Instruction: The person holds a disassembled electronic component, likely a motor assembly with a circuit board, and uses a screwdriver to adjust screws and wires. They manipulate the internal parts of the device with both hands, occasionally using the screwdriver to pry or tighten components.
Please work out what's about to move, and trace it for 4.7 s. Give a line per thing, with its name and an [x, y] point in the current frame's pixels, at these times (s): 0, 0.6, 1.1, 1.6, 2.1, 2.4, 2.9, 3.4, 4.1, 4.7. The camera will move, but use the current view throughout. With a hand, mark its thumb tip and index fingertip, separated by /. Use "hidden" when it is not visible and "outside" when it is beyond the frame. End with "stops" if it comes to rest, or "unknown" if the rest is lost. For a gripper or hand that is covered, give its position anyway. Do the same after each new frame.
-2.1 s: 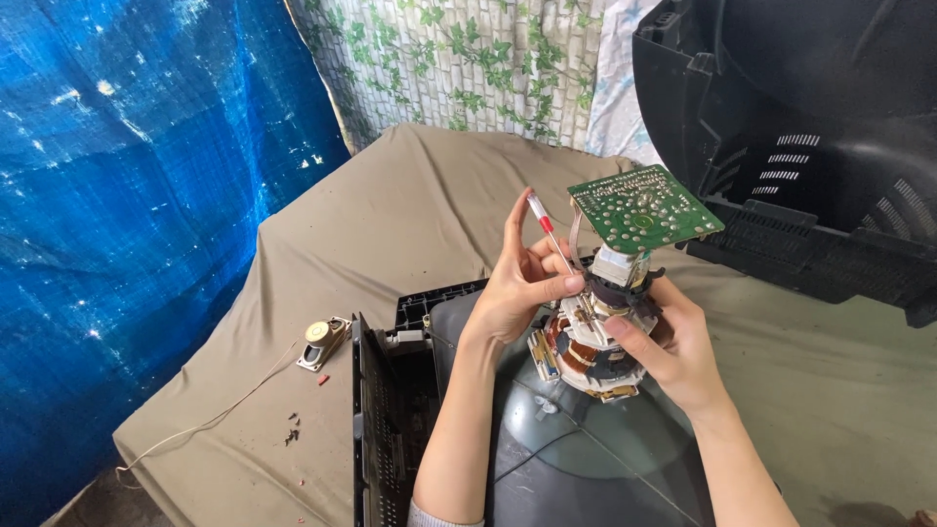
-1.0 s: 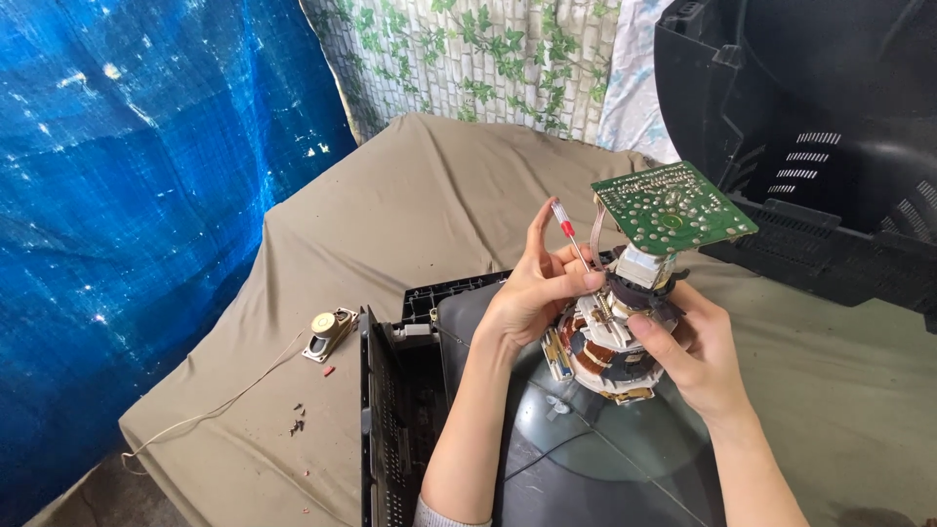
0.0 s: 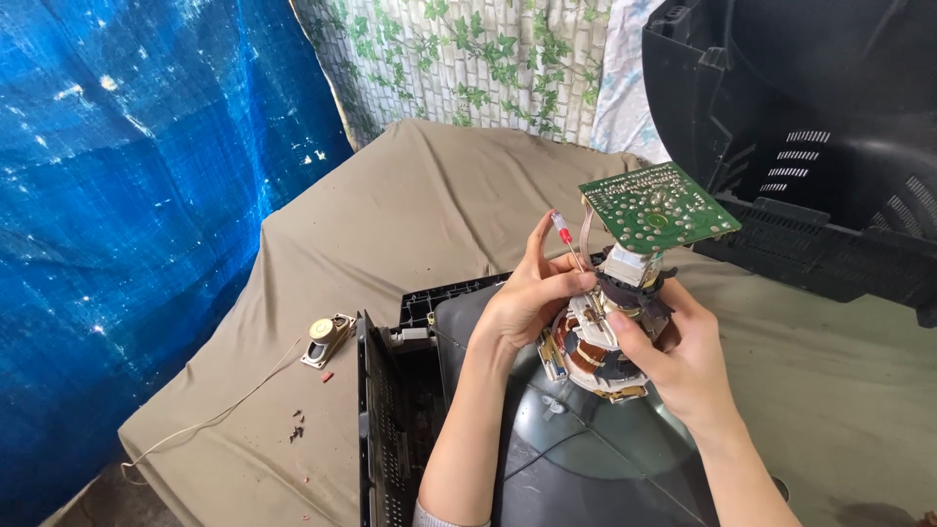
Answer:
small screwdriver with clear and red handle: [571, 247] [576, 246] [573, 253] [582, 265] [556, 238] [557, 241] [567, 246] [572, 254] stops
left hand: [592, 285]/[555, 214] [583, 273]/[560, 216] [564, 238]/[549, 224] [576, 245]/[564, 239] [553, 230]/[524, 200] [552, 232]/[525, 204] [568, 238]/[542, 210] [570, 253]/[549, 223] [568, 250]/[541, 224] [568, 248]/[540, 223]

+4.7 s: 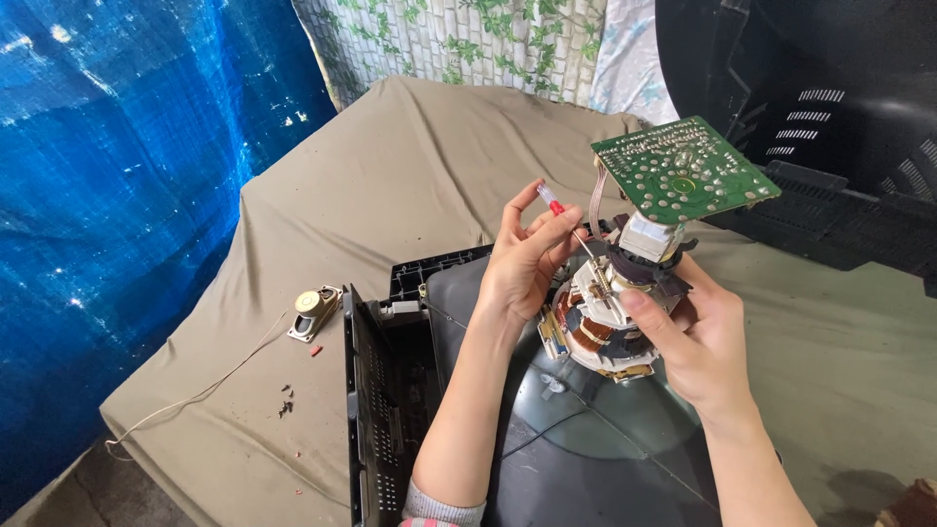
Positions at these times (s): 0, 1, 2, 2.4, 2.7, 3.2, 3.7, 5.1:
small screwdriver with clear and red handle: [567, 222] [591, 198] [573, 214] [571, 185] [575, 203] [586, 205] [585, 209] [573, 205]
left hand: [571, 217]/[539, 190] [584, 194]/[582, 167] [568, 174]/[566, 154] [555, 142]/[571, 151] [571, 152]/[576, 150] [576, 171]/[576, 166] [580, 164]/[585, 151] [564, 164]/[574, 156]
right hand: [607, 291]/[613, 253] [604, 301]/[620, 264] [616, 309]/[629, 287] [610, 309]/[624, 283] [612, 306]/[623, 278] [616, 305]/[627, 276] [613, 302]/[624, 276] [608, 306]/[622, 278]

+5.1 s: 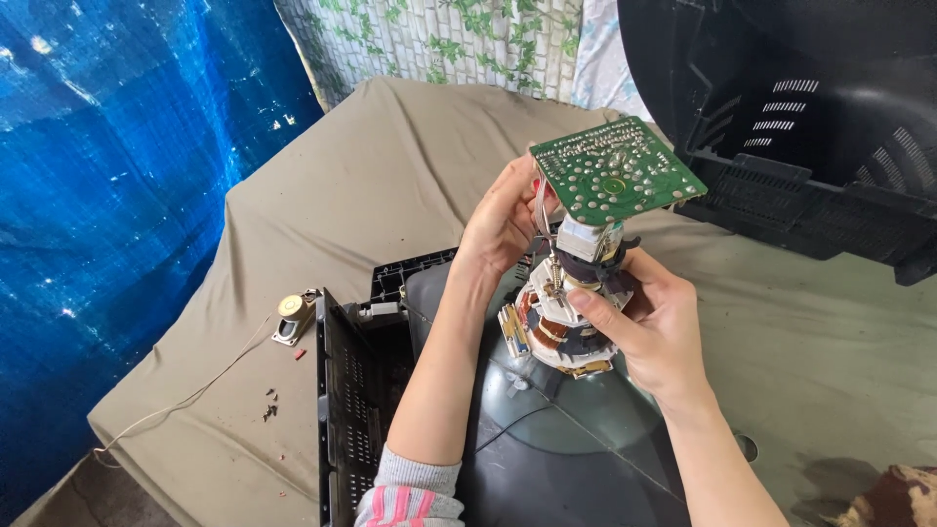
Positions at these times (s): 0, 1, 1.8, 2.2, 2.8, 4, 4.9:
small screwdriver with clear and red handle: [542, 202] [524, 220] [525, 200] [531, 208] [527, 207] [520, 248] [509, 248]
left hand: [529, 162]/[541, 153] [541, 159]/[546, 173] [507, 150]/[509, 128] [519, 171]/[522, 154] [506, 155]/[518, 138] [566, 298]/[555, 262] [566, 289]/[544, 256]
right hand: [561, 302]/[576, 274] [571, 306]/[591, 276] [565, 306]/[581, 275] [561, 304]/[583, 283] [586, 301]/[578, 263] [592, 294]/[575, 272] [582, 295]/[578, 269]

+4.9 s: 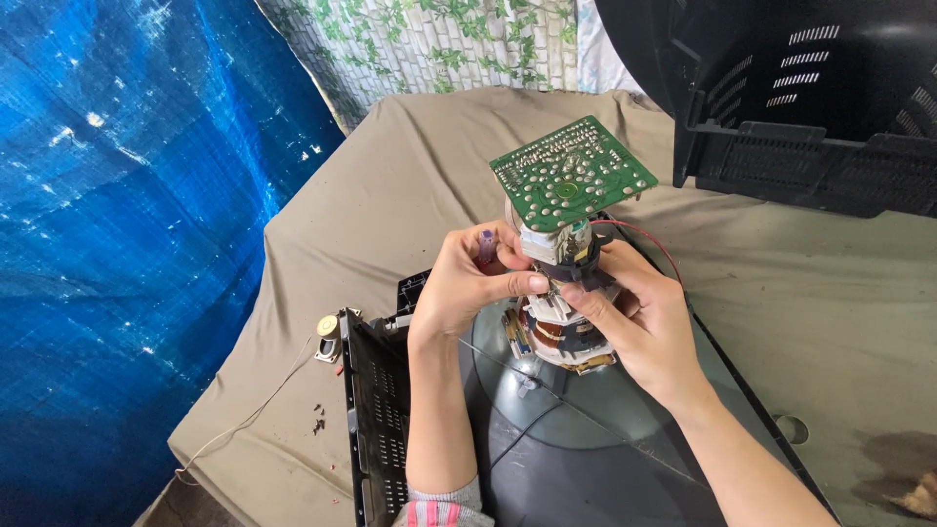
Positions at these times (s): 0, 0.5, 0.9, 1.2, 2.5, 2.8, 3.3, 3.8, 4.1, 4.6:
small screwdriver with clear and red handle: [495, 255] [482, 254] [488, 264] [483, 268] [500, 232] [507, 228] stops
left hand: [552, 287]/[530, 258] [519, 258]/[527, 251] [533, 308]/[512, 254] [532, 318]/[499, 265] [464, 201]/[468, 192] [468, 198]/[476, 195] [479, 195]/[485, 192] [481, 194]/[486, 199] [482, 194]/[487, 197] [482, 191]/[481, 204]
right hand: [562, 292]/[557, 268] [555, 295]/[554, 265] [558, 302]/[558, 264] [572, 314]/[554, 273] [566, 309]/[557, 266] [560, 307]/[550, 271] [559, 311]/[550, 264] [556, 310]/[547, 261] [557, 310]/[551, 262] [540, 310]/[533, 269]

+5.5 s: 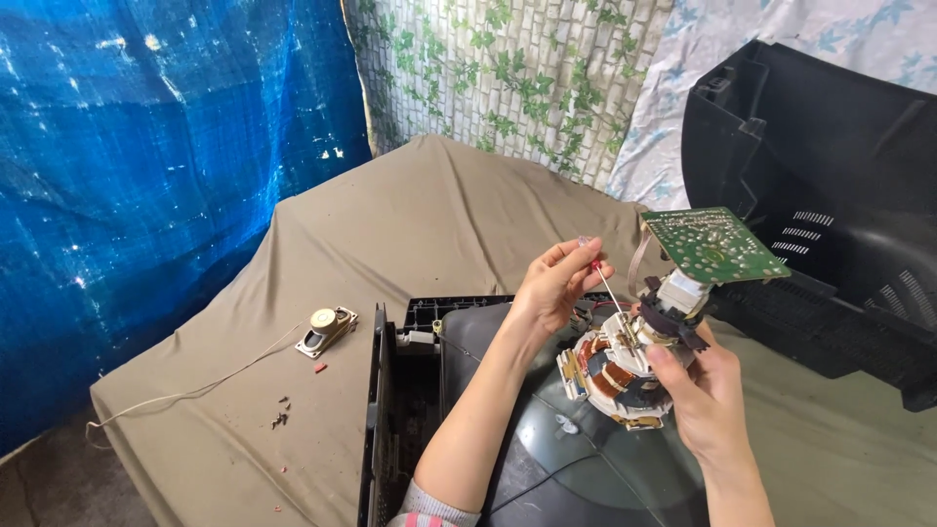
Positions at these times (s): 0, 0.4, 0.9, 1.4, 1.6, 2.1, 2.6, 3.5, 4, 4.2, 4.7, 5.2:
left hand: [588, 248]/[590, 247] [581, 247]/[591, 239] [582, 249]/[591, 242] [582, 251]/[594, 238] [586, 250]/[598, 242] [594, 236]/[611, 236] [594, 251]/[610, 244] [588, 239]/[613, 240] [591, 241]/[600, 241] [593, 243]/[601, 247] [600, 249]/[611, 241] [604, 242]/[622, 245]

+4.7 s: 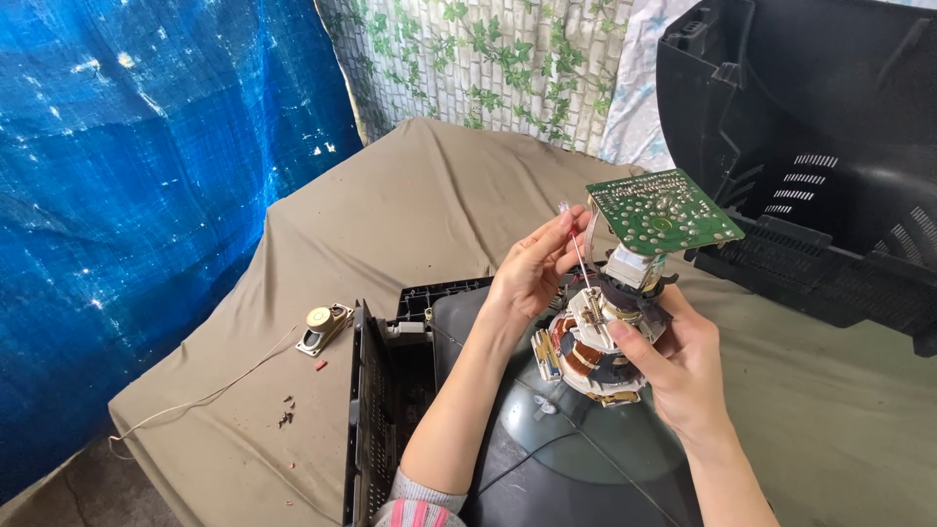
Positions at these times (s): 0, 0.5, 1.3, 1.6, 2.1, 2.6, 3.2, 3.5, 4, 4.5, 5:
small screwdriver with clear and red handle: [575, 244] [579, 243] [584, 253] [583, 262] [574, 248] [571, 247] [569, 262] [580, 244] stops
left hand: [563, 222]/[578, 212] [565, 215]/[587, 215] [572, 231]/[582, 209] [585, 233]/[590, 225] [564, 198]/[578, 215] [570, 211]/[578, 220] [583, 225]/[591, 225] [577, 205]/[583, 207] [582, 210]/[589, 213] [582, 211]/[589, 220] [572, 217]/[580, 224]
right hand: [614, 333]/[617, 291] [614, 333]/[618, 289] [617, 336]/[619, 295] [606, 332]/[623, 302] [610, 337]/[627, 317] [616, 336]/[632, 320] [617, 338]/[630, 318] [612, 337]/[629, 315] [617, 331]/[628, 308] stops

